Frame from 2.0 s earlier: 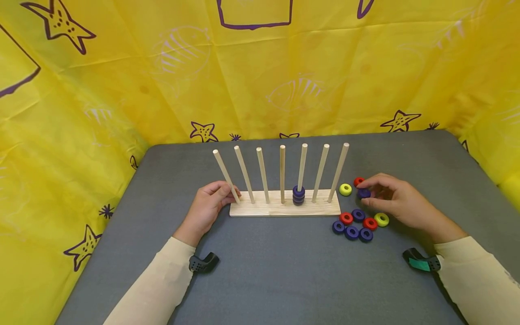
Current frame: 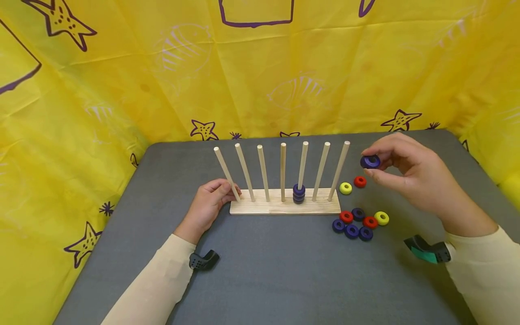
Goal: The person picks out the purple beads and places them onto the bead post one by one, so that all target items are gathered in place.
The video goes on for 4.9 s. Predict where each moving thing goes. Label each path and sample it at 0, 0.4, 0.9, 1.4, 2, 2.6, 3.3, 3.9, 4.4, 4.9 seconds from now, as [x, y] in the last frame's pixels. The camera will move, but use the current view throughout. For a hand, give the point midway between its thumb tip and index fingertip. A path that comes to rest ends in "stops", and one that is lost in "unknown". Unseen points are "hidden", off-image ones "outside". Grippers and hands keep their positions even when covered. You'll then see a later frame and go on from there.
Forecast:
purple ring bead: [371, 162] [365, 150] [350, 141] [329, 136] [312, 141] [307, 143] [302, 160] [300, 184] stops
right hand: [368, 169] [361, 156] [343, 147] [325, 141] [307, 146] [302, 147] [301, 150] [306, 148] [324, 142] [354, 134]

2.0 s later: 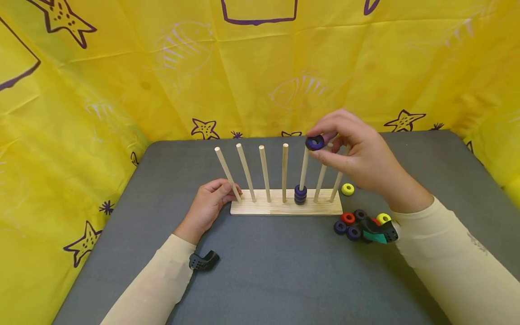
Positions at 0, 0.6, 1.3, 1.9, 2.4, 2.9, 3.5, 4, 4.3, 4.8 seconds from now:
purple ring bead: [314, 142] [310, 143] [304, 160] [302, 185] stops
right hand: [310, 147] [305, 147] [303, 151] [308, 149] [327, 142] [358, 135] [374, 154] [366, 184] [360, 199] [358, 209]

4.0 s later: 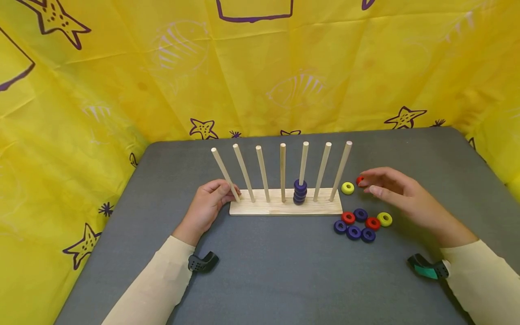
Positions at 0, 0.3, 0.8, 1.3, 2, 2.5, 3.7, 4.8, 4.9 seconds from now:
purple ring bead: [361, 214] [361, 214] [361, 209] [363, 202] [364, 199] [368, 195] [373, 126] [307, 143] [306, 145]
right hand: [366, 183] [360, 199] [358, 208] [361, 207] [361, 205] [362, 199] [365, 138] [302, 150] [301, 152]

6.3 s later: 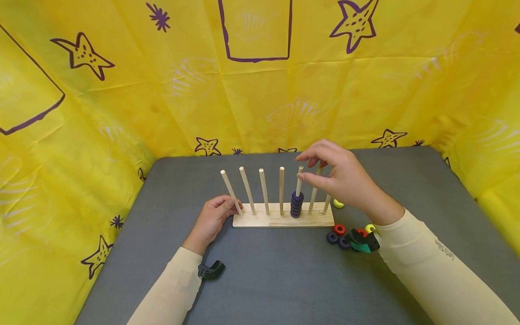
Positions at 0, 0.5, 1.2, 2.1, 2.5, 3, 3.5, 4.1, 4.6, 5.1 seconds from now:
purple ring bead: [357, 245] [357, 245] [357, 245] [357, 245] [357, 245] [357, 245] [356, 240] [352, 229] [352, 227] [353, 222]
right hand: [297, 171] [306, 166] [335, 159] [352, 179] [355, 194] [349, 223] [345, 235] [346, 233] [347, 231] [349, 224]

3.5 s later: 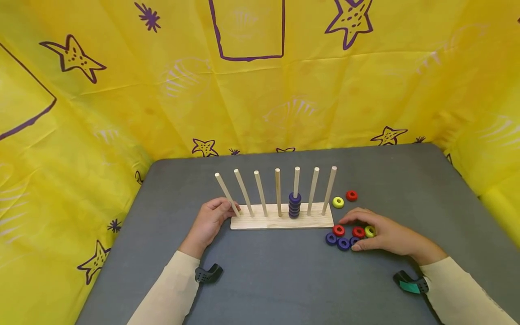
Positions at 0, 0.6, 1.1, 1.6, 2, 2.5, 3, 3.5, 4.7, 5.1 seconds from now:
purple ring bead: [355, 242] [351, 231] [350, 229] [351, 224] [354, 218] [354, 213] [353, 202] [348, 194] [338, 172] [328, 171]
right hand: [345, 236] [346, 234] [346, 232] [349, 225] [350, 221] [351, 216] [350, 207] [346, 199] [337, 178] [327, 176]

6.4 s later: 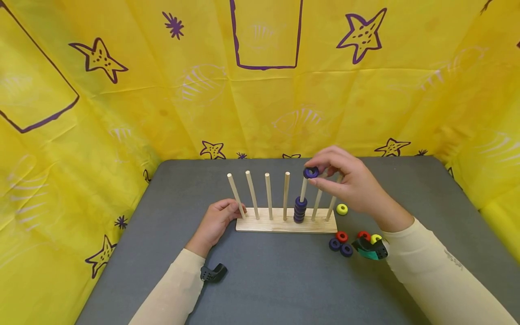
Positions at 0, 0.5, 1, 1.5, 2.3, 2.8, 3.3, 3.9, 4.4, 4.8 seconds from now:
purple ring bead: [311, 172] [308, 173] [308, 173] [303, 196] stops
right hand: [308, 177] [303, 177] [302, 176] [302, 178] [309, 180] [320, 182] [322, 182] [334, 181] [340, 193] [342, 205]

